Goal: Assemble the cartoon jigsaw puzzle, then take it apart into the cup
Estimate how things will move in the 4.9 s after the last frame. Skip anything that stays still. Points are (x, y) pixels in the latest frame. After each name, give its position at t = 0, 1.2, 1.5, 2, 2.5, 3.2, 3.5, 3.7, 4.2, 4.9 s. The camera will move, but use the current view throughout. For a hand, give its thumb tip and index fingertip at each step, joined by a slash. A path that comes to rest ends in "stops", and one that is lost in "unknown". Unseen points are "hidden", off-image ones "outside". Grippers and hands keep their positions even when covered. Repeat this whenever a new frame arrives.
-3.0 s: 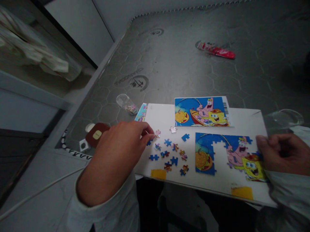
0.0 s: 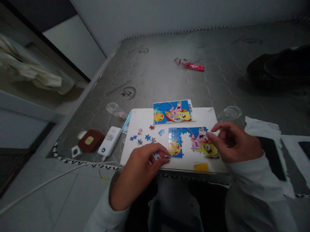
red and yellow jigsaw piece: (167, 157) (183, 149) stops
left hand: (167, 160)/(168, 157) (177, 156)/(179, 152) (178, 156)/(180, 153) (177, 157)/(180, 152) (180, 158)/(180, 151) (180, 158)/(181, 151) (180, 158)/(180, 149) (180, 158)/(181, 151) (146, 143)/(147, 139) (145, 132)/(145, 128)
right hand: (205, 134)/(210, 131) (185, 145)/(190, 146) (185, 146)/(192, 149) (208, 124)/(216, 129) (212, 125)/(220, 129) (211, 125)/(218, 130) stops

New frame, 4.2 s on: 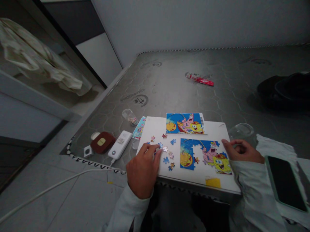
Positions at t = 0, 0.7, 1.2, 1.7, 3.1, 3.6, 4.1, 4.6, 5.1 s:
blue and red jigsaw piece: (158, 154) (158, 154) (158, 154) (158, 154) (158, 154) (158, 154) (158, 154) (163, 159) (161, 159)
left hand: (159, 150)/(160, 146) (159, 140)/(159, 135) (158, 140)/(158, 136) (158, 141)/(158, 136) (155, 156)/(158, 152) (157, 155)/(159, 152) (154, 159)/(157, 157) (155, 157)/(157, 159) (156, 158)/(158, 159)

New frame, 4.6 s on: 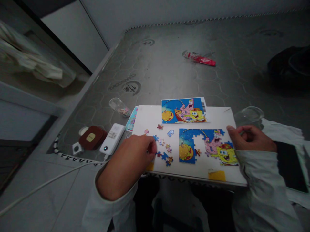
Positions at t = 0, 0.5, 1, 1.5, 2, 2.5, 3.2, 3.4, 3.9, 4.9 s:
blue and red jigsaw piece: (158, 155) (157, 155) (182, 143) (194, 147) (197, 146) (196, 153) (196, 155) (196, 154) (199, 155) (199, 156)
left hand: (149, 153)/(153, 154) (151, 153)/(153, 154) (175, 140)/(178, 140) (189, 141)/(195, 144) (193, 145)/(194, 145) (193, 159)/(191, 155) (194, 159)/(189, 157) (194, 159)/(190, 158) (194, 161)/(190, 159) (154, 143)/(152, 140)
right hand: (228, 127)/(236, 133) (229, 126)/(235, 133) (226, 127)/(233, 132) (194, 147)/(195, 146) (197, 145)/(197, 144) (202, 154)/(199, 152) (204, 154)/(200, 153) (203, 153)/(200, 151) (202, 155)/(203, 154) (212, 146)/(218, 147)

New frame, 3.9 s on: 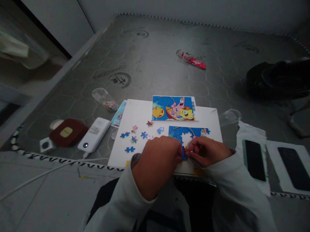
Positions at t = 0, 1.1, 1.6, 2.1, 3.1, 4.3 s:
yellow, red and blue jigsaw piece: (157, 158) (157, 158) (157, 158) (157, 156) (185, 148) (185, 145)
left hand: (182, 158)/(178, 157) (142, 140)/(141, 137) (148, 158)/(155, 149) (154, 157)/(160, 155) (180, 144)/(184, 143) (180, 149)/(175, 145)
right hand: (189, 152)/(190, 152) (199, 144)/(203, 145) (202, 142)/(205, 142) unknown

